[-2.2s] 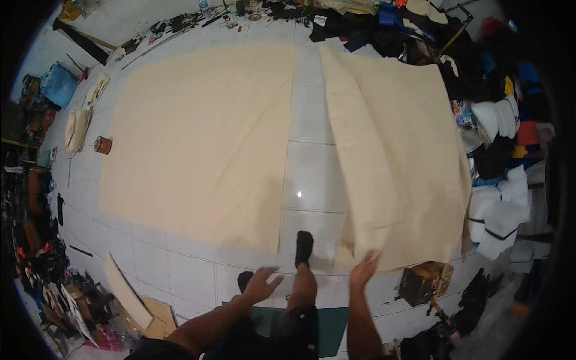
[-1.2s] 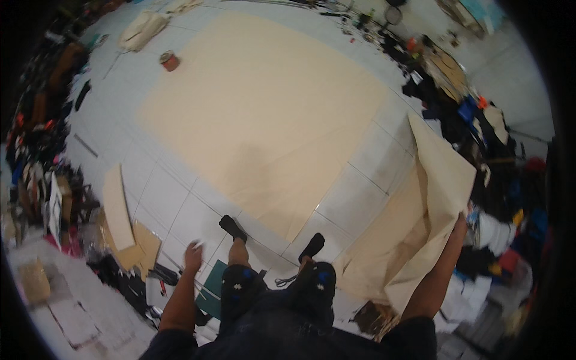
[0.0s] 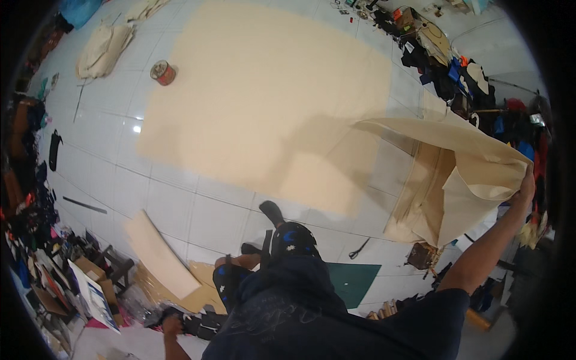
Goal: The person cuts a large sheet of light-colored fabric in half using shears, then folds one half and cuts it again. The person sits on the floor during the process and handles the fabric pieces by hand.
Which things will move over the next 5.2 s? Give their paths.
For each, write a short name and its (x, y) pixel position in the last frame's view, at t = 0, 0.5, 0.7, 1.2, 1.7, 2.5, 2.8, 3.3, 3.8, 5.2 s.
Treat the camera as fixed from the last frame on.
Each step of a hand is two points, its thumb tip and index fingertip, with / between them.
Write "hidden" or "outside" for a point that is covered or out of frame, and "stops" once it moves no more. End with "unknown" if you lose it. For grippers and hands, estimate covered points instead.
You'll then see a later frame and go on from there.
long cream fabric sheet: (450, 175) (428, 165) (396, 128) (224, 58) (205, 11) outside outside outside (193, 42) (206, 50)
left hand: (173, 312)/(175, 316) (126, 279)/(129, 282) (91, 245)/(94, 248) (64, 139)/(65, 136) (63, 112)/(62, 116) (145, 11)/(172, 3) (183, 2)/outside outside (170, 15)/(179, 9) outside
right hand: (528, 162)/(519, 157) (542, 158)/(530, 152) unknown

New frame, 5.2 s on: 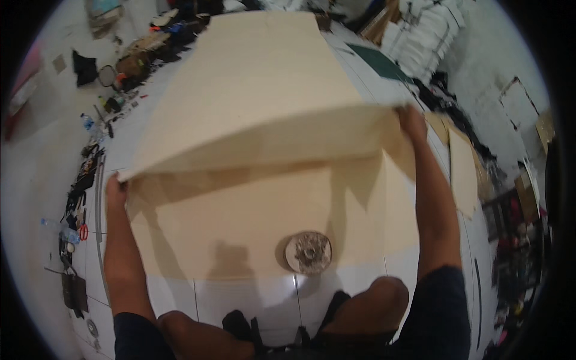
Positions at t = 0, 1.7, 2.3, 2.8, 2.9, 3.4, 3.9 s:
long cream fabric sheet: (265, 99) (250, 123) (256, 91) (261, 159) (255, 151) (256, 132) (290, 104)
left hand: (115, 171)/(118, 170) (138, 245)/(140, 241) (36, 149)/(40, 148) (128, 270)/(125, 265) (131, 263)/(129, 260) (139, 242)/(136, 237) (83, 189)/(84, 183)
right hand: (398, 111)/(405, 111) (394, 220)/(395, 213) (460, 82)/(461, 72) (392, 233)/(393, 227) (389, 233)/(391, 228) (394, 202)/(396, 201) (446, 137)/(449, 127)

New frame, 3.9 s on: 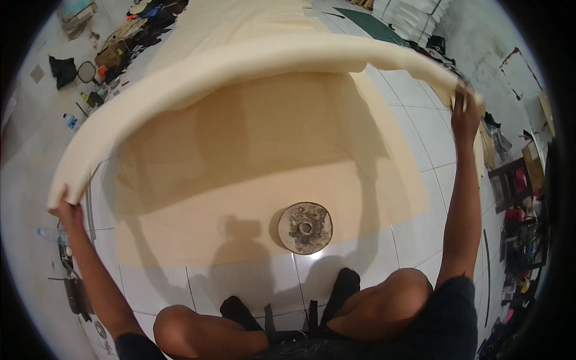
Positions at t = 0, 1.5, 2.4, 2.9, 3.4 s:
long cream fabric sheet: (265, 49) (255, 71) (261, 101) (246, 103) (231, 128)
round red tin can: (305, 228) (305, 228) (305, 228) (305, 228) (288, 229)
left hand: (66, 185)/(67, 179) (105, 152)/(100, 147) (153, 233)/(150, 229) (154, 238)/(157, 236) (173, 237)/(185, 242)
right hand: (457, 92)/(459, 82) (419, 108)/(425, 107) (403, 194)/(405, 191) (395, 203)/(400, 201) (307, 230)/(307, 204)

